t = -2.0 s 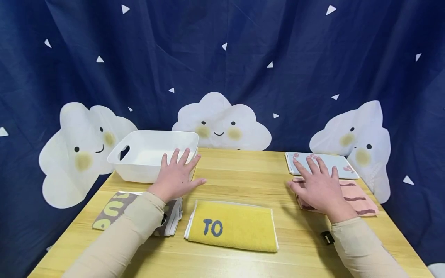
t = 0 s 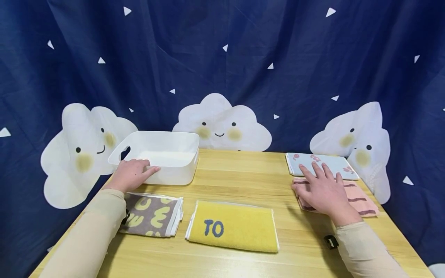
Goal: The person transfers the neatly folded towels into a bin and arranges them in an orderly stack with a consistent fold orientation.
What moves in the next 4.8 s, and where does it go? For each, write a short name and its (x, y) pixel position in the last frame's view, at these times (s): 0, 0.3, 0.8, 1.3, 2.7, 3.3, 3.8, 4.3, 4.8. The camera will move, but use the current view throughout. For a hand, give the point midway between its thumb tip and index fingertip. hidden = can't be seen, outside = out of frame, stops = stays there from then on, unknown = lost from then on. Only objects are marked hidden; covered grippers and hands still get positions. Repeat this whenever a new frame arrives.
white plastic bin: (156, 157) (156, 157) (162, 157) (175, 157) (218, 158) (232, 158) (240, 158) stops
left hand: (150, 172) (151, 172) (159, 171) (172, 171) (219, 173) (236, 172) (242, 172) (236, 163) (205, 193)

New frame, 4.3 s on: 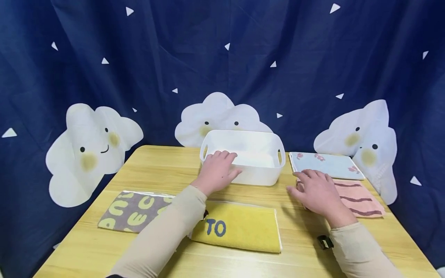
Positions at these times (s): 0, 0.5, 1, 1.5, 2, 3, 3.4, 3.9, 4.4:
yellow towel with TO lettering: (236, 227) (236, 227) (237, 227) (237, 224) (239, 210) (241, 173) (242, 157) (241, 147) (242, 148)
left hand: (238, 163) (207, 193) (200, 218) (201, 218) (203, 201) (203, 163) (205, 150) (209, 140) (211, 142)
right hand: (290, 181) (279, 212) (273, 219) (273, 216) (275, 202) (280, 166) (278, 149) (275, 139) (273, 141)

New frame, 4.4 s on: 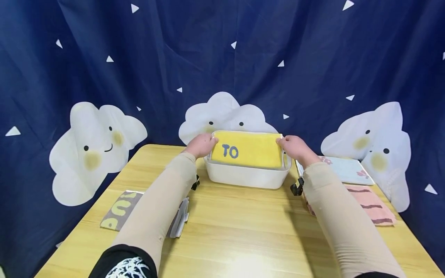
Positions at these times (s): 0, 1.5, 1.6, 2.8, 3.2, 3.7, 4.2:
yellow towel with TO lettering: (247, 150) (246, 160) stops
gray towel with yellow letters: (125, 209) (125, 209) (125, 209) (125, 209) (125, 209) (144, 215) (161, 211)
left hand: (215, 142) (211, 145) (210, 145) (188, 172) (173, 193) (165, 212) (182, 209)
right hand: (279, 143) (286, 150) stops

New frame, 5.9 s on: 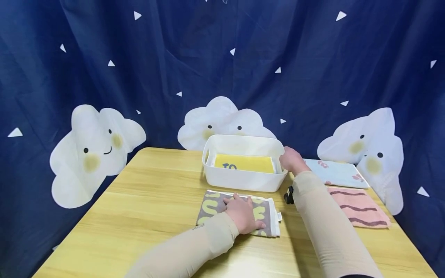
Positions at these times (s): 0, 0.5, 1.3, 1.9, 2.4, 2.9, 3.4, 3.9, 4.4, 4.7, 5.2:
gray towel with yellow letters: (239, 213) (240, 213) (239, 213) (239, 213) (239, 212) (240, 211) (240, 206) (243, 199) (243, 192) (244, 189) (246, 176)
left hand: (257, 212) (250, 217) (216, 200) (203, 209) (204, 213) (204, 210) (204, 203) (204, 197) (205, 188) (206, 186) (209, 173)
right hand: (283, 154) (282, 154) (285, 198) (273, 213) (273, 214) (271, 211) (274, 205) (277, 197) (279, 190) (279, 186) (282, 173)

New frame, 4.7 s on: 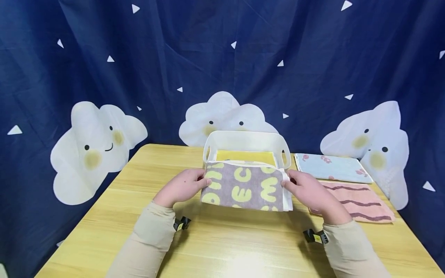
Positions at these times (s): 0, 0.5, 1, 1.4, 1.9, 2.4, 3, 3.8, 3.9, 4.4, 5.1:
gray towel with yellow letters: (246, 186) (248, 173) (247, 159) (245, 152) (245, 149) (242, 156) (240, 160) stops
pink towel with wavy stripes: (349, 202) (349, 202) (349, 202) (349, 202) (349, 202) (349, 202) (349, 202) (349, 202) (349, 202) (349, 202) (339, 201)
left hand: (208, 183) (211, 169) (212, 157) (212, 150) (213, 145) (213, 146) (211, 145) (204, 149) stops
right hand: (282, 183) (285, 169) (281, 155) (282, 148) (280, 146) (282, 145) (281, 146) (287, 148) (289, 148) (299, 156) (328, 190)

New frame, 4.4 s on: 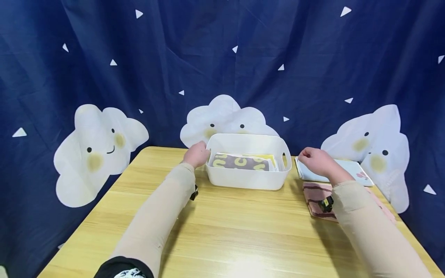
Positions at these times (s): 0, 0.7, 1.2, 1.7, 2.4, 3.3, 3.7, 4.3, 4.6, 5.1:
pink towel with wavy stripes: (327, 202) (343, 203) (344, 203) (340, 205) (318, 211) (270, 213) (251, 212) stops
left hand: (205, 152) (205, 151) (205, 151) (207, 152) (207, 152) (208, 152) (208, 152) (206, 153) (205, 165) (213, 188)
right hand: (299, 158) (329, 192) (329, 199) (324, 201) (302, 207) (257, 211) (239, 209) (239, 205) (261, 198) (282, 198)

